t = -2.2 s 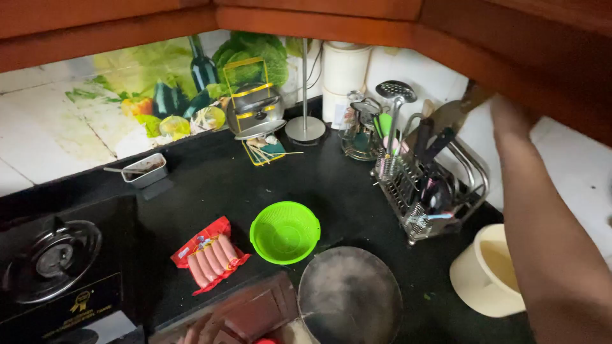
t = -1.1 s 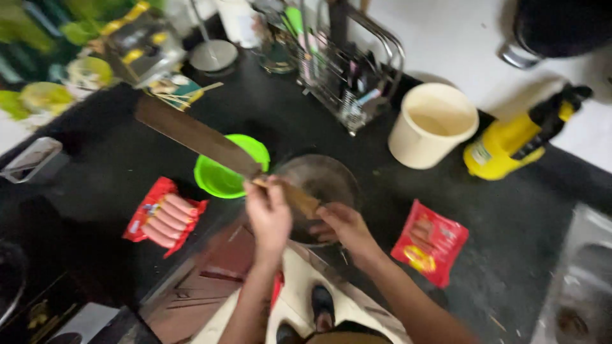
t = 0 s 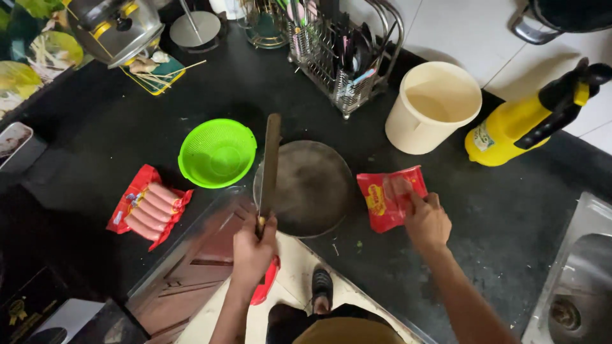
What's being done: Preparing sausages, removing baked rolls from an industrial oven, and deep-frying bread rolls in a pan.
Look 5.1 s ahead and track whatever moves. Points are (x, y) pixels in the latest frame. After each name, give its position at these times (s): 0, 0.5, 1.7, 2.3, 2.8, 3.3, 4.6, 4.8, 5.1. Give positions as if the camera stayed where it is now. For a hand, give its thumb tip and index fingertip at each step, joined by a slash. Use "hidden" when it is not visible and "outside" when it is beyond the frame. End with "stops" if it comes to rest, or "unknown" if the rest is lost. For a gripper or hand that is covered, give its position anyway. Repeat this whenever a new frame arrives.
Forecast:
large knife with wooden handle: (270, 174) (287, 171) (273, 185) (260, 206) (292, 187) (295, 184) (301, 189) stops
left hand: (273, 223)/(272, 216) (287, 220)/(285, 220) (280, 228)/(274, 227) (266, 240)/(263, 244) (288, 231)/(284, 219) (290, 228)/(287, 219) (295, 237)/(292, 225) (295, 243)/(294, 232) (295, 240)/(295, 233)
right hand: (409, 206)/(409, 200) (396, 196)/(403, 185) (394, 167)/(402, 176) (293, 192)/(297, 181) (299, 196)/(295, 190) (303, 198)/(298, 192) (307, 203)/(306, 202) stops

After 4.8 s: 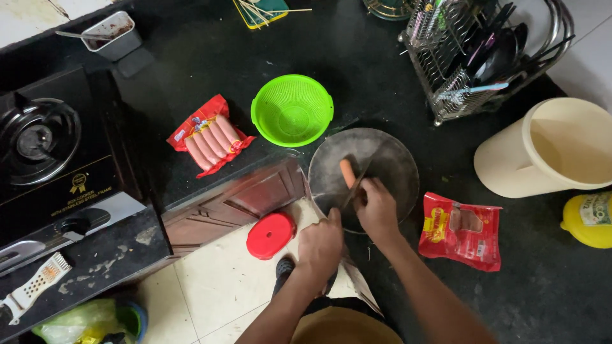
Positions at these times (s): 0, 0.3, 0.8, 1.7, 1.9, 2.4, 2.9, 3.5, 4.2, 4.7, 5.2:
large knife with wooden handle: (358, 183) (358, 181) (358, 190) (309, 191) (354, 174) (356, 173) (357, 177) (360, 180) (360, 195) (356, 197) (281, 182)
pink sausage: (350, 177) (350, 176) (349, 177) (355, 178) (355, 173) (356, 175) (356, 175) (356, 175) (356, 178) (356, 178) (321, 124)
left hand: (328, 227)/(331, 217) (329, 225)/(332, 218) (329, 232)/(333, 221) (325, 223)/(322, 209) (328, 218)/(328, 207) (331, 215)/(332, 204) (332, 220)/(333, 209) (334, 221)/(336, 216) (334, 235)/(334, 226) (333, 237)/(328, 219) (277, 231)/(268, 226)
right hand: (358, 196)/(358, 195) (357, 198)/(358, 194) (358, 199)/(361, 196) (361, 194)/(365, 186) (359, 195)/(358, 184) (359, 193)/(359, 181) (361, 195)/(361, 189) (361, 199)/(362, 193) (362, 202)/(365, 198) (359, 196)/(366, 197) (326, 125)/(333, 125)

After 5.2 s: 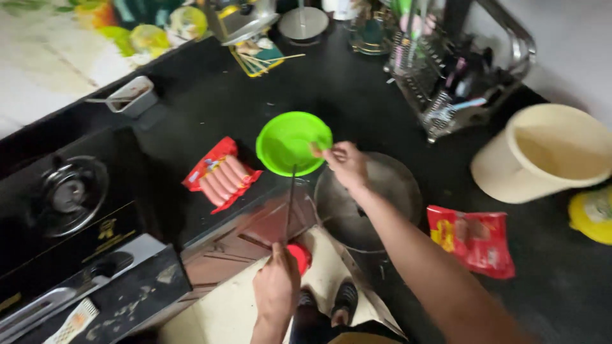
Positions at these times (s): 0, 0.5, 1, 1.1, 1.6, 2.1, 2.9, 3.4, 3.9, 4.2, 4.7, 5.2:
large knife with wooden handle: (290, 210) (341, 204) (357, 207) (358, 206) (347, 203) (347, 206) (311, 207) (354, 197) (355, 196) (357, 196) (359, 200) (362, 208)
opened red sausage packet: (470, 240) (460, 238) (453, 239) (450, 237) (452, 237) (453, 235) (460, 238) stops
pink sausage: (322, 152) (280, 142) stops
left hand: (290, 258)/(281, 255) (328, 250)/(318, 238) (339, 247)/(332, 244) (340, 247)/(332, 246) (333, 247)/(324, 240) (332, 248)/(324, 243) (322, 250)/(314, 247) (331, 240)/(332, 230) (334, 241)/(335, 234) (334, 239)/(337, 234) (335, 245)/(338, 239) (336, 249)/(340, 245)
right hand: (326, 153)/(333, 152) (465, 223)/(486, 217) (482, 234)/(484, 221) (475, 232)/(477, 221) (454, 231)/(456, 221) (457, 221)/(466, 229) (363, 205)/(361, 194) (358, 206)/(358, 199) (360, 208)/(361, 203) (363, 209)/(362, 207) (362, 216)/(363, 210) (365, 217)/(364, 215)

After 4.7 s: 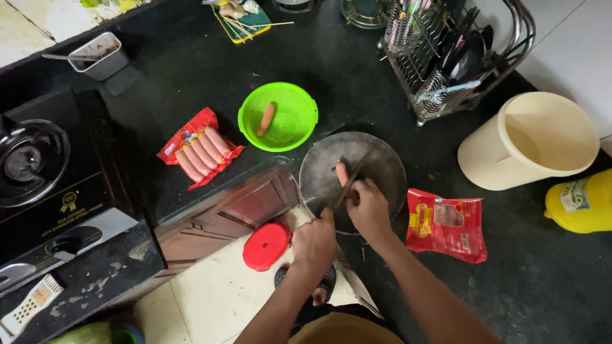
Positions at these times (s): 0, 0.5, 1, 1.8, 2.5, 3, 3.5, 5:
large knife with wooden handle: (348, 183) (351, 191) (352, 196) (311, 187) (346, 180) (349, 183) (351, 187) (351, 208)
left hand: (321, 227)/(324, 222) (322, 232)/(326, 228) (323, 237)/(327, 232) (303, 230)/(296, 220) (321, 224)/(322, 215) (323, 225)/(327, 221) (323, 230)/(327, 222) (326, 244)/(327, 238)
right hand: (350, 200)/(352, 194) (353, 200)/(353, 198) (354, 202)/(356, 198) (350, 193)/(357, 191) (353, 193)/(352, 184) (353, 195)/(355, 190) (356, 197)/(356, 194) (358, 207)/(362, 202)

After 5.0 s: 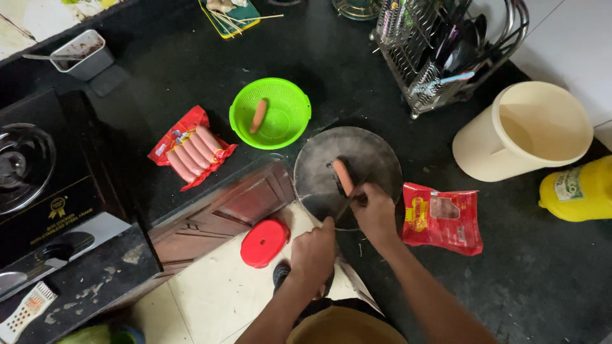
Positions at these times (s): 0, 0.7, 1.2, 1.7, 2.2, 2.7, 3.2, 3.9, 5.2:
large knife with wooden handle: (347, 203) (264, 193) (309, 181) (326, 183) (333, 184) (329, 182) (325, 179) (320, 180) (343, 172)
opened red sausage packet: (441, 218) (441, 218) (433, 212) (429, 218) (422, 217) (420, 217) (421, 215) (427, 217) (427, 217)
pink sausage: (343, 177) (289, 118) (275, 114) stops
pink sausage: hidden hidden hidden hidden hidden hidden hidden (397, 167) (343, 170)
left hand: (323, 240)/(323, 233) (264, 241)/(256, 238) (297, 225)/(290, 215) (308, 229)/(300, 207) (313, 229)/(305, 216) (311, 226)/(303, 216) (309, 224)/(303, 214) (304, 226)/(300, 213) (319, 216)/(319, 208)
right hand: (354, 202)/(358, 196) (303, 126)/(311, 117) (452, 200)/(474, 189) (458, 211)/(462, 200) (443, 203)/(458, 206) (431, 202)/(455, 190) (427, 227)/(421, 214) (393, 170)/(397, 159) (346, 186)/(348, 180)

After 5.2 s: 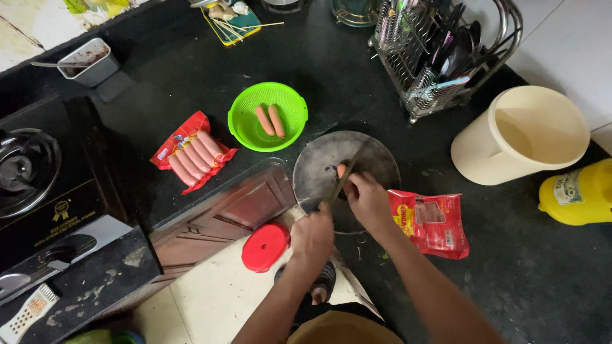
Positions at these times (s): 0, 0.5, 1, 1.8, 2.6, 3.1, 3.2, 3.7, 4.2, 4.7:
large knife with wooden handle: (344, 178) (346, 181) (347, 188) (351, 197) (301, 204) (293, 195) (296, 198) (346, 184) (347, 189) (350, 193)
left hand: (321, 221)/(320, 214) (321, 225)/(323, 216) (323, 233)/(321, 225) (324, 239)/(323, 232) (318, 238)/(309, 227) (309, 235)/(303, 217) (314, 233)/(309, 217) (319, 226)/(321, 219) (321, 230)/(323, 223) (322, 234)/(325, 227)
right hand: (347, 191)/(350, 186) (350, 198)/(351, 192) (352, 201)/(354, 196) (355, 206)/(356, 200) (354, 203)/(354, 196) (350, 192)/(359, 190) (351, 191)/(357, 184) (351, 194)/(351, 186) (352, 195)/(353, 188) (353, 200)/(356, 194)

